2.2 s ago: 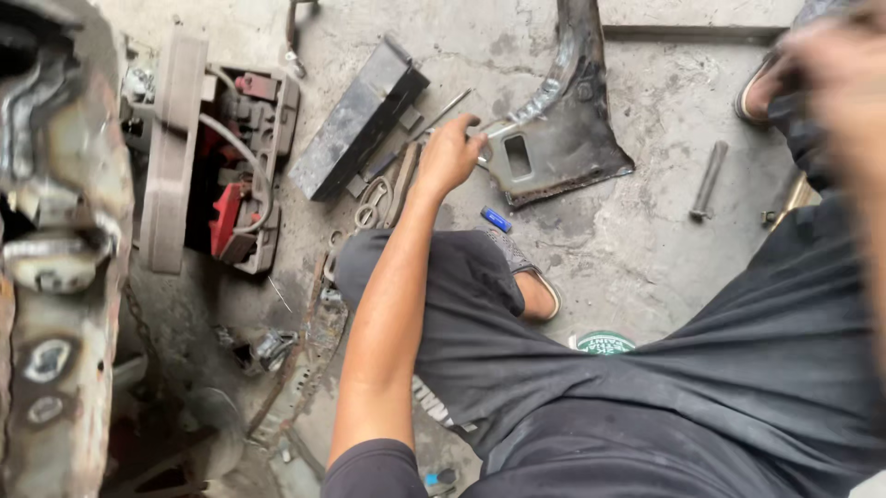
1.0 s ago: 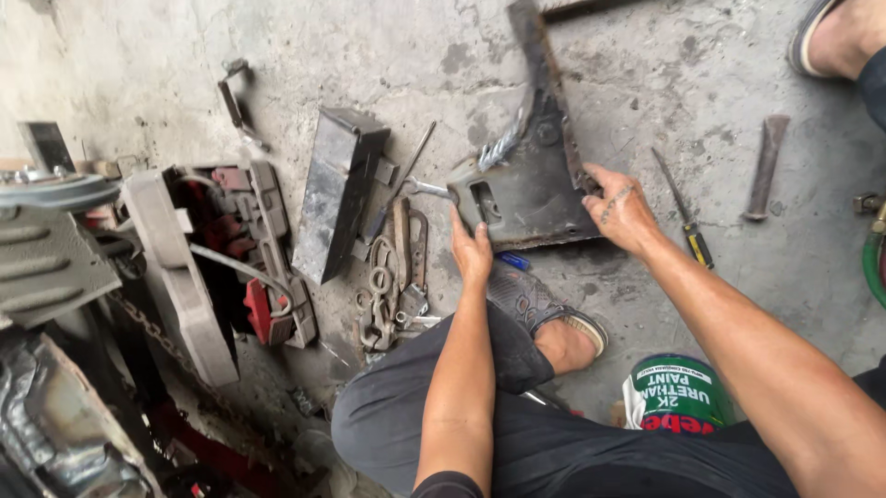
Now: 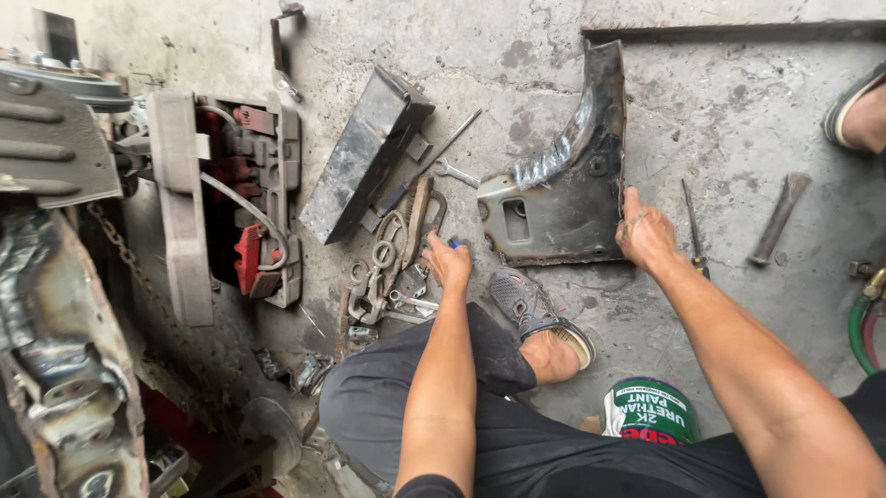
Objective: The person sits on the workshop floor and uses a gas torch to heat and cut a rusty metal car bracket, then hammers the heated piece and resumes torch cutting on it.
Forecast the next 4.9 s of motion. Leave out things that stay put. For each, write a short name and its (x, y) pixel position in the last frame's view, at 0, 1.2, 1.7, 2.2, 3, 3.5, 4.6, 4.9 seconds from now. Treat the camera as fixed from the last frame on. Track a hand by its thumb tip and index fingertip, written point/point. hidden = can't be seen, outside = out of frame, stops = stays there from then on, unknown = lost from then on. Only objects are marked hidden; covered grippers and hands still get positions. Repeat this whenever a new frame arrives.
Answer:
yellow-handled hammer: hidden hidden (450, 350) (450, 350) (482, 247) hidden (812, 177) (730, 180)
steel dolly block: hidden hidden (498, 351) (498, 351) (498, 351) (498, 351) (334, 213) (494, 121)
left hand: (462, 242)/(430, 227) (424, 358)/(394, 334) (511, 352)/(506, 346) (536, 348)/(501, 329) (487, 251)/(478, 239) (527, 295)/(498, 275) (362, 205)/(355, 181) (491, 134)/(480, 121)
right hand: (615, 212)/(625, 181) (709, 246)/(740, 241) unknown

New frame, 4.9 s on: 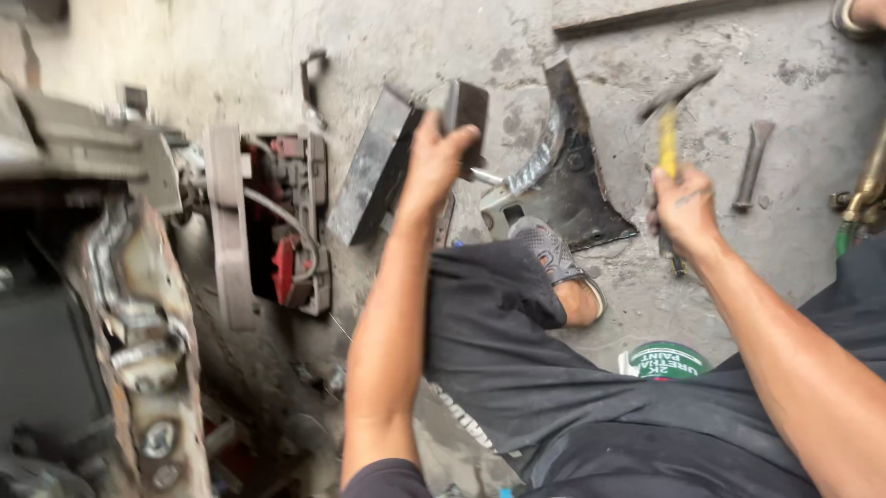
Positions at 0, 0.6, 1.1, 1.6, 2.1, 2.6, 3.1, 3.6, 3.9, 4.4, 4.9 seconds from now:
blue lighter: (464, 259) (464, 259) (464, 259) (464, 259) (464, 259) (465, 245) (392, 307) (635, 312) (684, 290) (555, 149) (501, 148)
yellow-handled hammer: (669, 149) (658, 146) (638, 149) (687, 175) stops
steel dolly block: (465, 118) (561, 104) (521, 131) (490, 153) (499, 147) stops
brass gas torch with hoses: (872, 173) hidden hidden hidden hidden (799, 202) (754, 128) outside outside outside (855, 106)
left hand: (470, 134)/(463, 127) (558, 129)/(550, 131) (577, 117)/(564, 128) (500, 149)/(490, 147) unknown
right hand: (654, 166)/(658, 169) (657, 151)/(646, 154) (640, 161)/(636, 157) (820, 201)/(838, 191) (771, 196)/(772, 197) (754, 219)/(725, 215) (749, 234)/(732, 247) outside outside outside outside

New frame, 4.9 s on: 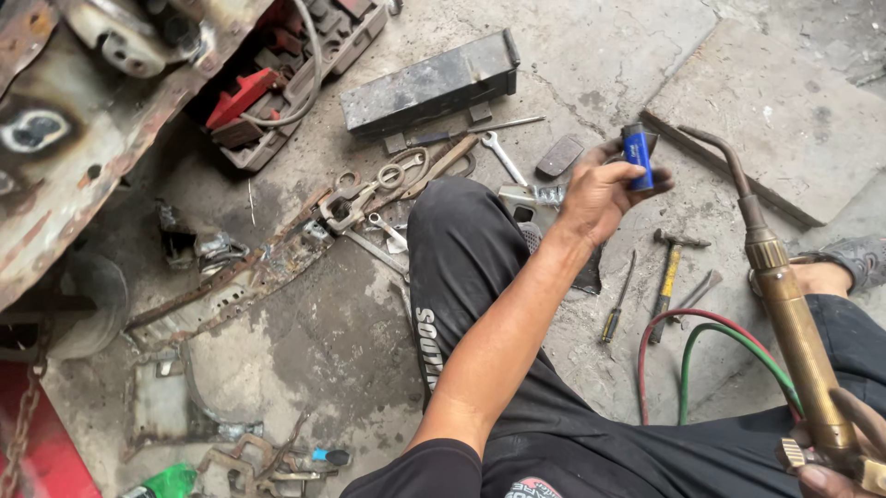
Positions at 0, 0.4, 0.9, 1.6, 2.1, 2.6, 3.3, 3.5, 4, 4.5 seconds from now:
blue lighter: (637, 158) (655, 142) (642, 152) (782, 262) (761, 255) (709, 238) (695, 242) stops
brass gas torch with hoses: (786, 304) (810, 309) (820, 322) (862, 268) (807, 255) (722, 224) (690, 226) stops
left hand: (632, 165)/(636, 145) (644, 126)/(671, 123) (647, 131)/(663, 157) (832, 267)/(809, 290) (801, 257)/(812, 281) (743, 232)/(754, 260) (722, 238)/(728, 265) (723, 239)/(731, 267) (723, 241)/(729, 271) (724, 244)/(730, 274)
right hand: (804, 461)/(846, 405) (830, 447)/(874, 389) (867, 444)/outside outside (872, 390)/outside (760, 303)/(747, 254) (710, 291)/(701, 250) (714, 291)/(705, 251) (714, 294)/(713, 260) (716, 301)/(689, 247)

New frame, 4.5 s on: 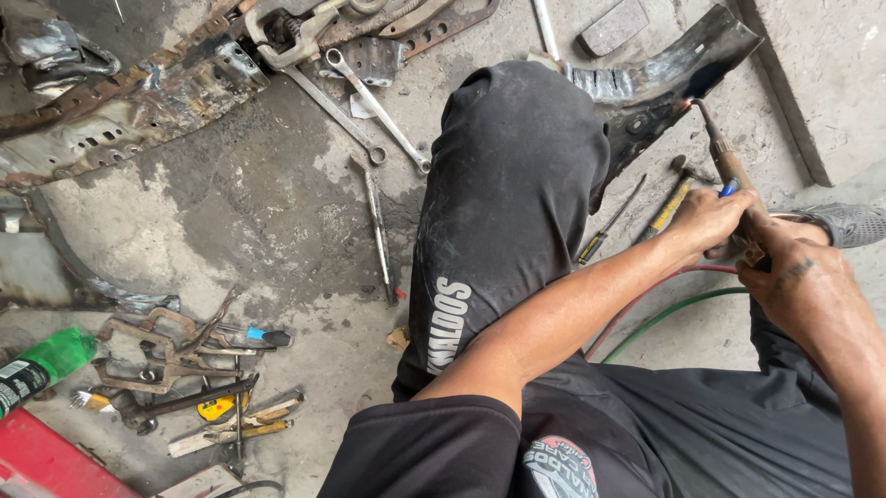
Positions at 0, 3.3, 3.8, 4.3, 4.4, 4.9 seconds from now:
blue lighter: (728, 190) hidden hidden outside outside (804, 6)
brass gas torch with hoses: (732, 170) hidden hidden hidden (786, 193) (767, 208)

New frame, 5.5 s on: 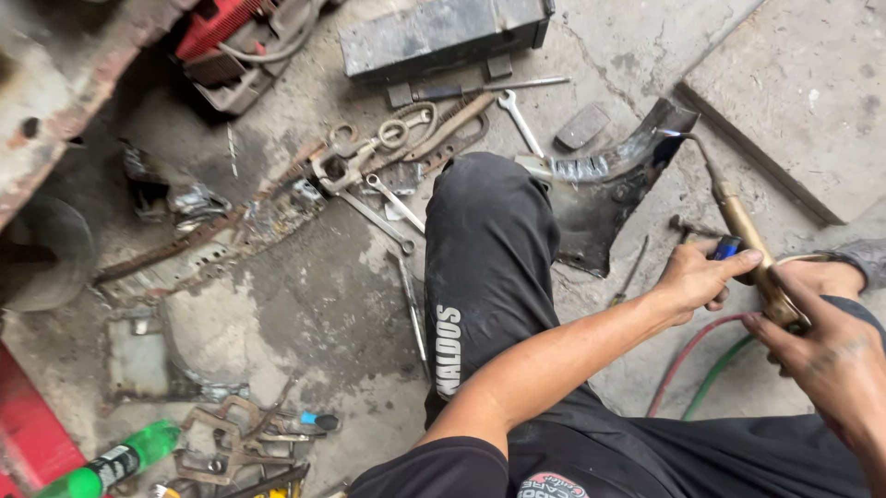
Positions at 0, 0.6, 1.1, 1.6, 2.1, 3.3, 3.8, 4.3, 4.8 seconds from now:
brass gas torch with hoses: (739, 221) (723, 223) (724, 224) (722, 218) (725, 218) (724, 225) (721, 228) (718, 229) (722, 221)
left hand: (756, 252)/(747, 267) (755, 252)/(749, 273) (754, 251)/(746, 274) (752, 249)/(748, 269) (750, 246)/(746, 266) (755, 256)/(743, 279) (753, 259)/(741, 285) (752, 260)/(743, 284) (756, 254)/(752, 275)
right hand: (754, 329)/(771, 277) (748, 294)/(758, 259) (746, 294)/(755, 255) (742, 291)/(751, 249) (741, 298)/(744, 247) (747, 313)/(748, 251) (745, 315)/(745, 257) (739, 314)/(742, 264) (725, 289)/(733, 258)

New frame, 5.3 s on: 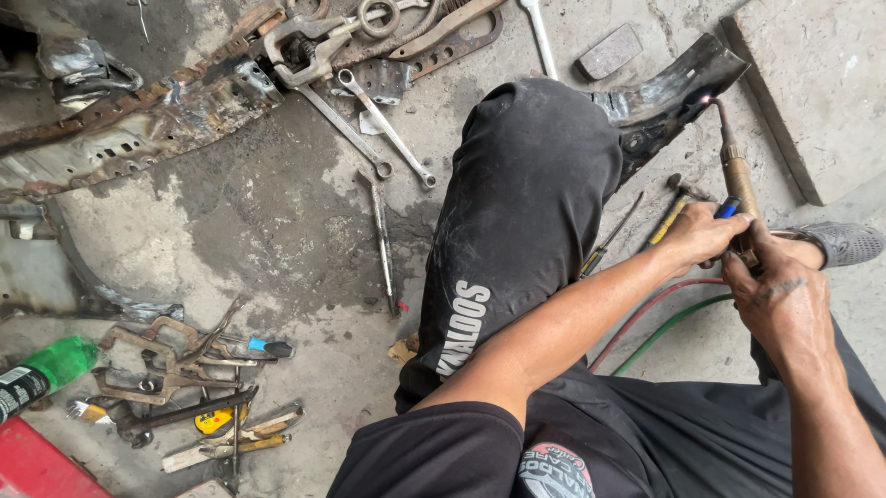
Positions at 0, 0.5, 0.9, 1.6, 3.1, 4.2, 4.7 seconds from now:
right hand: (728, 259)/(747, 222) (728, 260)/(748, 225) (728, 259)/(756, 221) (732, 279)/(749, 222) (735, 278)/(755, 219) (721, 268)/(746, 229) (720, 262)/(751, 220)

